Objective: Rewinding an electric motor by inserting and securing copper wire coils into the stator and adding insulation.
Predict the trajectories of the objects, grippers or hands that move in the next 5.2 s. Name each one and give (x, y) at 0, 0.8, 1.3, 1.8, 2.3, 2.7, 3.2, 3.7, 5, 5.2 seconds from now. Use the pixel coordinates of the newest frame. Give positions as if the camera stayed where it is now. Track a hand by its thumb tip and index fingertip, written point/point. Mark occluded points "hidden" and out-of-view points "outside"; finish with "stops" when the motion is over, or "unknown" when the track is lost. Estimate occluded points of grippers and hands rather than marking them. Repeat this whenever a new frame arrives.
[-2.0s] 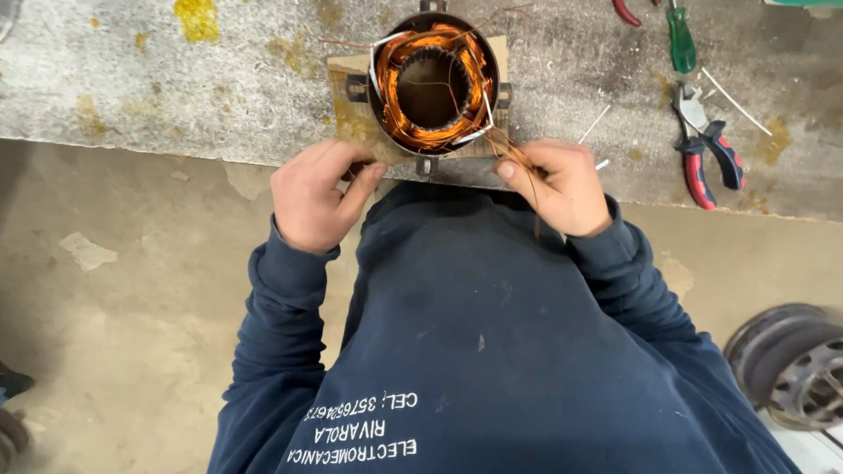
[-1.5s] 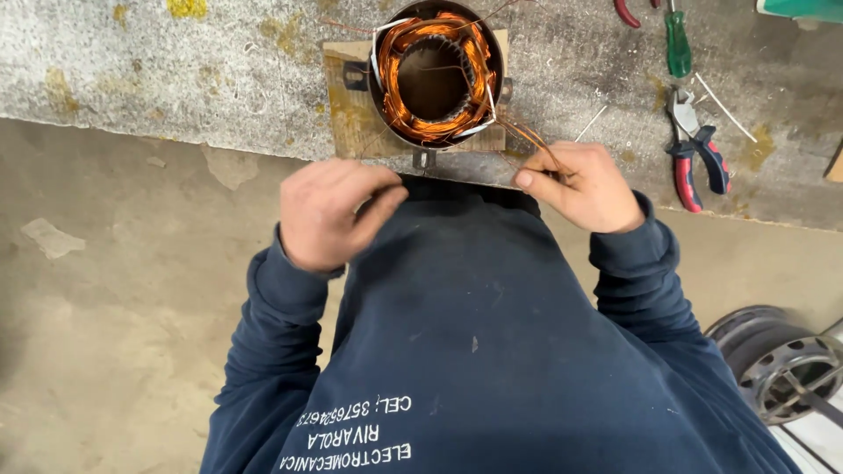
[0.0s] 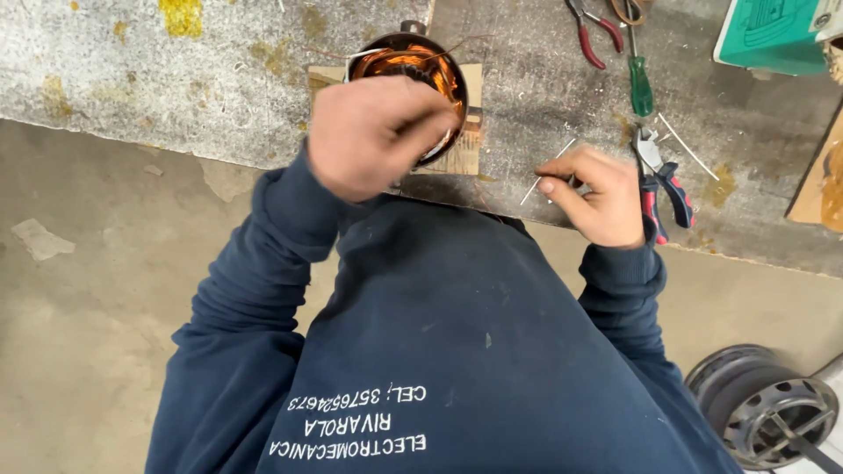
red and navy cutting pliers: (659, 180) (659, 180) (659, 180) (659, 180) (659, 180) (659, 180) (659, 180) (659, 180) (676, 206) (572, 207)
thin copper wire lead: hidden hidden (457, 179) (457, 179) (457, 179) (467, 176) (448, 177) (474, 186) (477, 208) (488, 198)
left hand: (446, 120)/(442, 110) (379, 79)/(380, 69) (312, 48)/(313, 42) (333, 53)/(330, 52) (333, 44)/(333, 51) (318, 91)/(312, 71) (353, 194)/(353, 177) (470, 258)/(477, 179) (466, 225)/(478, 212) (484, 217)/(504, 206)
right hand: (541, 185)/(544, 172) (522, 181)/(525, 164) (507, 161)/(509, 143) (458, 158)/(456, 122) (447, 154)/(448, 122) (478, 178)/(479, 165) (456, 186)/(460, 194) (485, 216)/(489, 231) (631, 236)/(625, 213) (553, 238)/(547, 218)

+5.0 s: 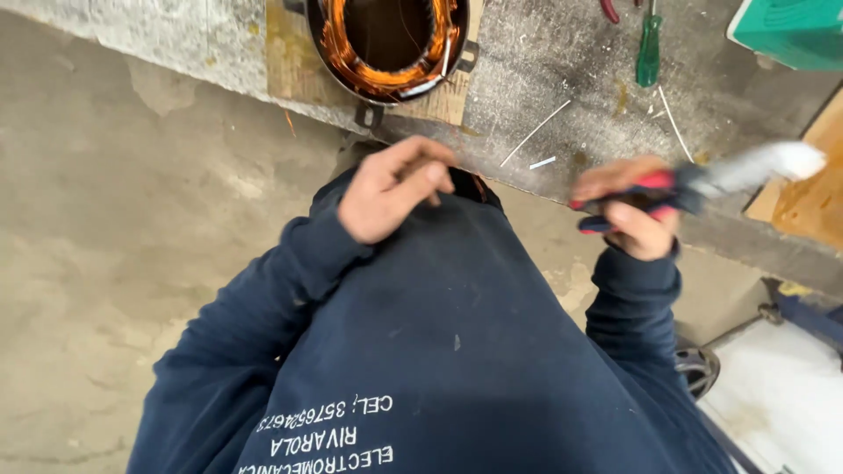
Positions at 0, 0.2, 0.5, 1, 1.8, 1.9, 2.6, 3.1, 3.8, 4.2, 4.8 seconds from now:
red and navy cutting pliers: (678, 188) (566, 176) (561, 130) (545, 58) (550, 50) stops
thin copper wire lead: (456, 161) (470, 150) (462, 130) (476, 137) (478, 139) (477, 134) (464, 119) (412, 100) (398, 147) (402, 178) (403, 133)
left hand: (441, 179)/(456, 165) (465, 172)/(487, 163) (476, 148)/(494, 153) (497, 166)/(500, 171) (447, 134)/(435, 78) (444, 128)/(437, 82) (443, 128)/(434, 121) (380, 101)/(374, 113) (432, 217)/(415, 196) (279, 226)/(301, 235) (395, 179)/(399, 217)
right hand: (619, 214)/(615, 188) (532, 206)/(528, 183) (556, 170)/(538, 135) (573, 73)/(542, 36) (462, 120)/(458, 92) (460, 131)/(465, 97) (462, 129)/(473, 102) (487, 73)/(500, 56) (689, 205)/(666, 172) (642, 58)/(645, 67) (645, 63)/(652, 66)

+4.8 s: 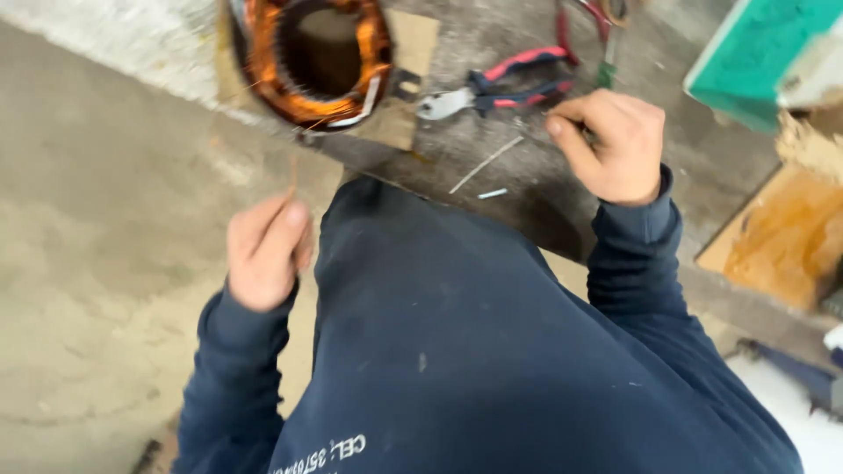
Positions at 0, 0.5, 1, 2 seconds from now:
green-handled screwdriver: (609, 66) (600, 99) (565, 206) (307, 279)
thin copper wire lead: (294, 171) (290, 187) (286, 202) (282, 215)
left hand: (296, 210)/(302, 245) (309, 264)/(303, 284) (307, 267)/(289, 282) (237, 206)/(280, 194)
right hand: (559, 119)/(566, 122) (605, 83)/(629, 73) (570, 202)/(567, 193) (305, 279)/(331, 264)

